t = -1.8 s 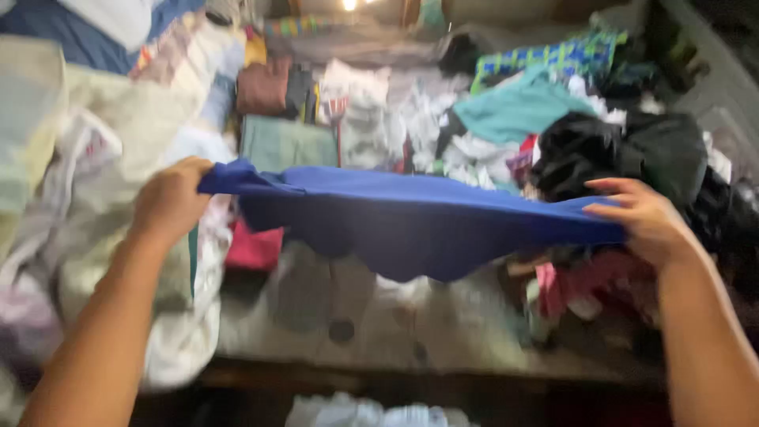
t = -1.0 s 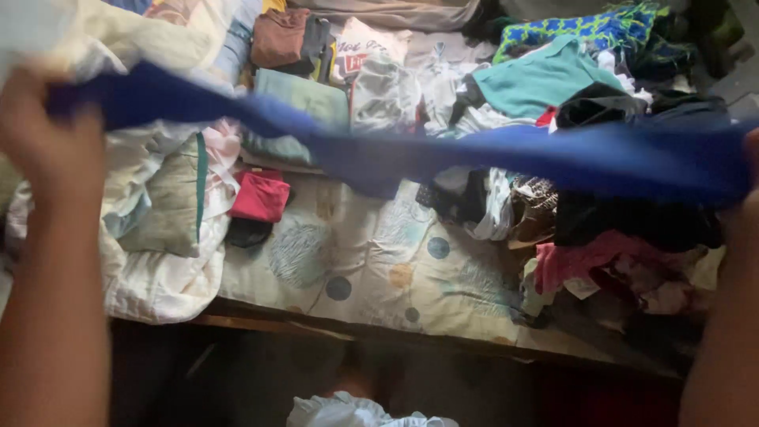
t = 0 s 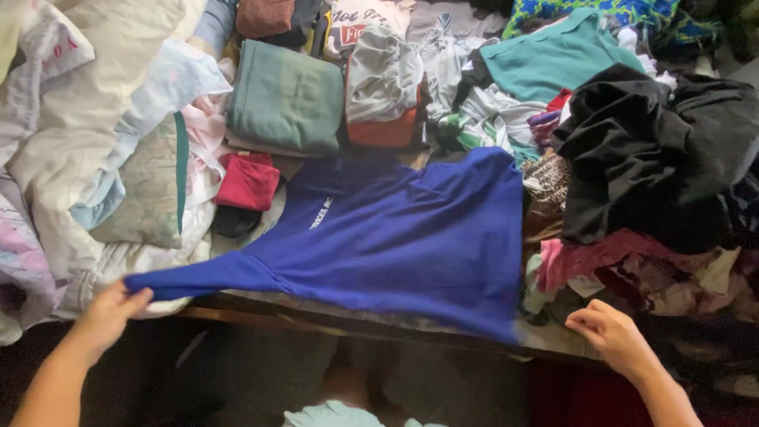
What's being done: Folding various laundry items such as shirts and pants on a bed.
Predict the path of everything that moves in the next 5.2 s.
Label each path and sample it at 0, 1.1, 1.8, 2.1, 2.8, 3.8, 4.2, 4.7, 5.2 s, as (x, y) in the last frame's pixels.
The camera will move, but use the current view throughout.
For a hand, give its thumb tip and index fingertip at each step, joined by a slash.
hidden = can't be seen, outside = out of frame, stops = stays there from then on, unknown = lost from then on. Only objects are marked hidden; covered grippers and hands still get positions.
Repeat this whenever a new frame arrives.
blue T-shirt: (391, 243) (375, 226) (376, 274) (370, 265) (400, 224) (380, 233) (373, 249) (372, 261) (387, 252)
left hand: (149, 289)/(155, 279) (124, 220)/(135, 208) (178, 253)/(202, 253) (243, 241)/(272, 257) (226, 178)/(236, 178) (229, 236)/(221, 243) (221, 264)/(215, 266) (235, 267)/(233, 256) (291, 204)/(305, 181)
right hand: (563, 324)/(567, 322) (578, 265)/(564, 241) (577, 341)/(567, 335) (540, 249)/(497, 256) (570, 235)/(560, 233) (518, 260)/(524, 259) (522, 286)/(526, 288) (497, 291)/(510, 277) (334, 212)/(336, 215)

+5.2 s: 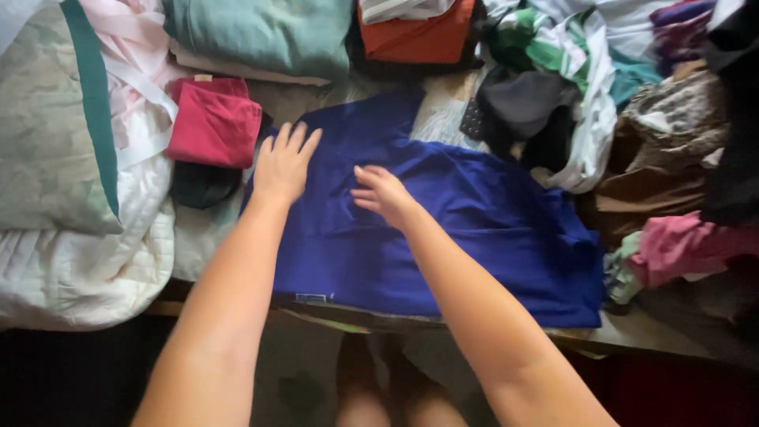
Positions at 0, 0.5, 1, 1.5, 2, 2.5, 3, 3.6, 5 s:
blue T-shirt: (427, 225) (415, 227) (414, 230) (425, 235) (419, 232) (428, 230) (415, 224) (431, 220) (420, 247)
left hand: (298, 161)/(316, 129) (299, 206)/(305, 199) (332, 156)/(329, 134) (335, 119)/(327, 132) (334, 122)/(342, 101) (308, 96)/(306, 86) (319, 97)/(312, 87) (322, 101)/(311, 94) (269, 245)/(271, 231)
right hand: (358, 172)/(358, 174) (327, 222)/(326, 210) (470, 195)/(476, 190) (587, 206)/(593, 202) (549, 231)/(573, 222) (643, 175)/(643, 170) (529, 233)/(519, 223) (591, 173)/(585, 167) (605, 228)/(604, 229)

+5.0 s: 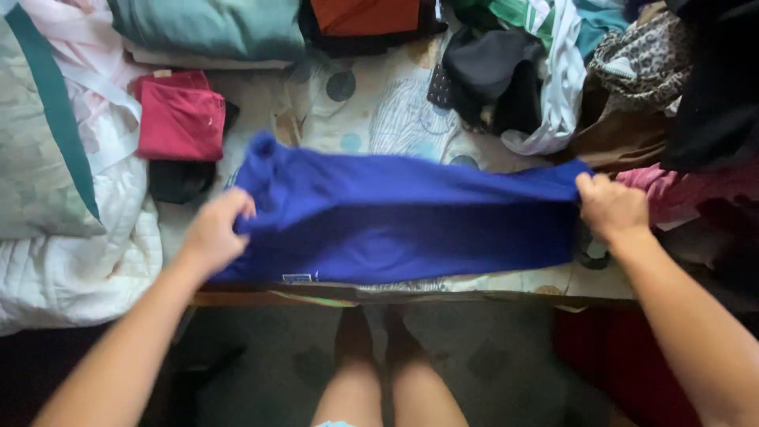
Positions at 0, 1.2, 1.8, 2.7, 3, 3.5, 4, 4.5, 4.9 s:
blue T-shirt: (403, 219) (388, 237) (400, 226) (403, 228) (401, 227) (387, 236) (405, 245) (403, 240) (341, 220)
left hand: (247, 226)/(247, 212) (267, 169)/(280, 165) (261, 184)/(252, 194) (269, 200)/(273, 196) (273, 202)/(281, 186) (295, 230)/(279, 211) (324, 255)/(321, 234) (367, 249)/(361, 217) (231, 189)/(278, 196)
right hand: (592, 189)/(592, 190) (339, 164)/(343, 153) (327, 207)/(344, 192) (323, 209)/(329, 199) (323, 208)/(328, 206) (444, 172)/(459, 164) (573, 230)/(583, 234) (532, 228)/(559, 229) (303, 250)/(313, 215)

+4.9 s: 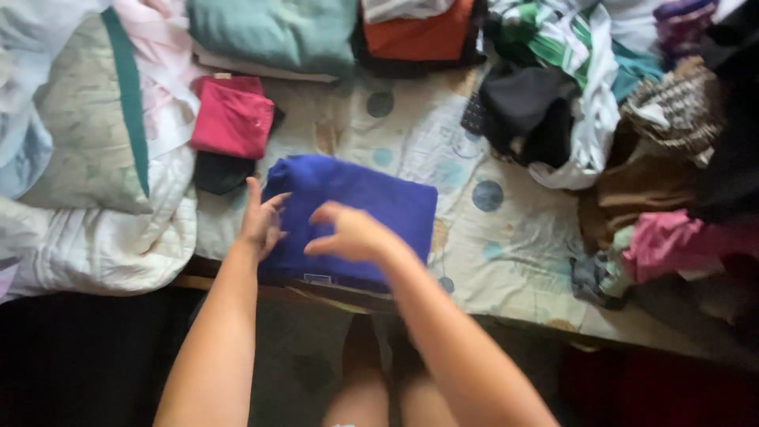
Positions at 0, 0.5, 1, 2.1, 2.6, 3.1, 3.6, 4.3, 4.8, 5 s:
blue T-shirt: (362, 213) (330, 220) (378, 160) outside outside outside stops
black bra: (522, 113) (522, 113) (522, 113) (522, 113) (522, 113) (522, 113) (522, 113) (478, 122) (434, 123) (428, 130)
left hand: (262, 178)/(303, 189) (278, 212)/(254, 197) (335, 112)/(349, 144) outside outside outside (420, 127)/(419, 88) (449, 41)/(456, 76) (385, 64)/(427, 78) (413, 104)/(429, 100)
right hand: (324, 239)/(335, 208) (387, 212)/(405, 207) (319, 297)/(328, 271) outside outside outside (527, 95)/(579, 69) (519, 71)/(550, 34) (510, 43)/(500, 58) (534, 49)/(498, 56)

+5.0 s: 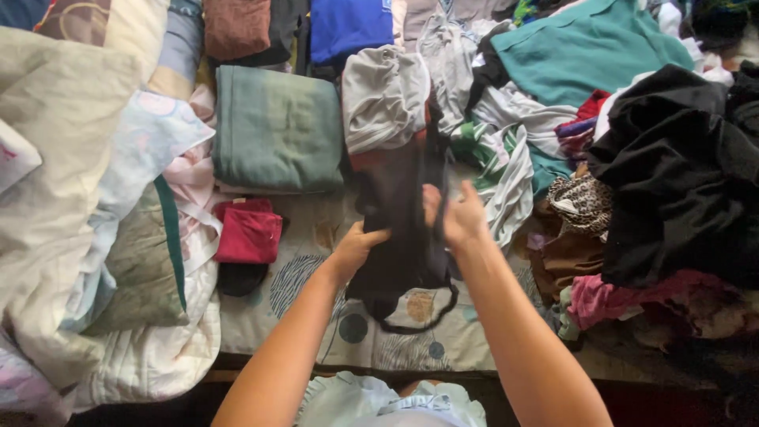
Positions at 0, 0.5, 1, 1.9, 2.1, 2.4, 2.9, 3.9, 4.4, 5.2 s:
black bra: (401, 231) (390, 224) (371, 211) (287, 221) (334, 222) (341, 198) (295, 245) (227, 241) (247, 244) (247, 244)
white and green jersey: (496, 166) (496, 166) (496, 166) (496, 166) (496, 166) (496, 166) (496, 166) (496, 166) (519, 182) (432, 265)
left hand: (389, 232)/(398, 222) (397, 240)/(398, 224) (372, 211)/(356, 174) (311, 233)/(280, 219) (324, 239)/(306, 219) (310, 234)/(331, 230) (281, 268)/(284, 239) (271, 241)/(258, 216) (296, 213)/(283, 196) (447, 246)/(456, 256)
right hand: (460, 178)/(439, 183) (397, 262)/(384, 212) (427, 217)/(413, 223) (373, 228)/(352, 254) (381, 184)/(348, 199) (381, 198)/(374, 193) (360, 227)/(359, 224) (272, 256)/(279, 225) (488, 195)/(514, 188) (471, 333)/(458, 316)

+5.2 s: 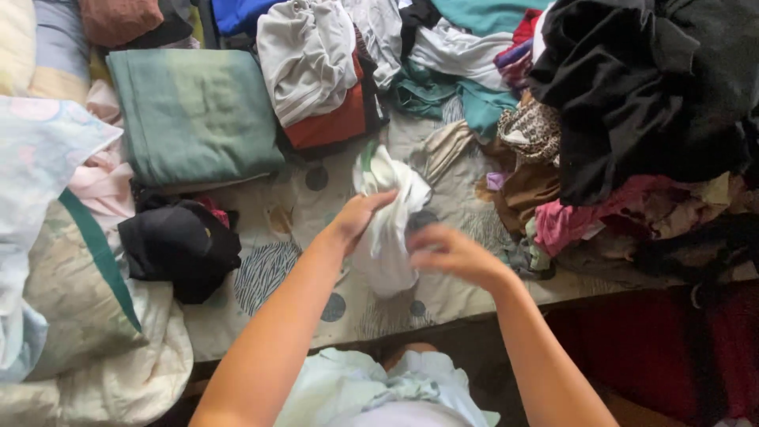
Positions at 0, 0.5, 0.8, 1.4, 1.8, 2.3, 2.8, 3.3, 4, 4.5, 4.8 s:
white and green jersey: (388, 219) (409, 202) (444, 224) (363, 227) (365, 210) (367, 223) (403, 288) (384, 214) (359, 119) (372, 204) (362, 202)
left hand: (392, 193)/(405, 203) (268, 188)/(296, 220) (256, 186)/(310, 188) (373, 320)/(367, 296) (359, 230)/(373, 234) (302, 209)/(328, 214) (441, 390)/(447, 383) (441, 268)/(441, 256) (408, 234)/(400, 230) (317, 199)/(303, 203) (291, 190)/(274, 191)
right hand: (423, 271)/(410, 258) (544, 176)/(539, 179) (628, 148)/(614, 144) (401, 279)/(406, 276) (381, 266)/(403, 241) (429, 253)/(421, 234) (345, 260)/(330, 243) (336, 306)/(311, 232) (407, 253)/(380, 171) (450, 243)/(432, 207) (451, 239)/(433, 209)

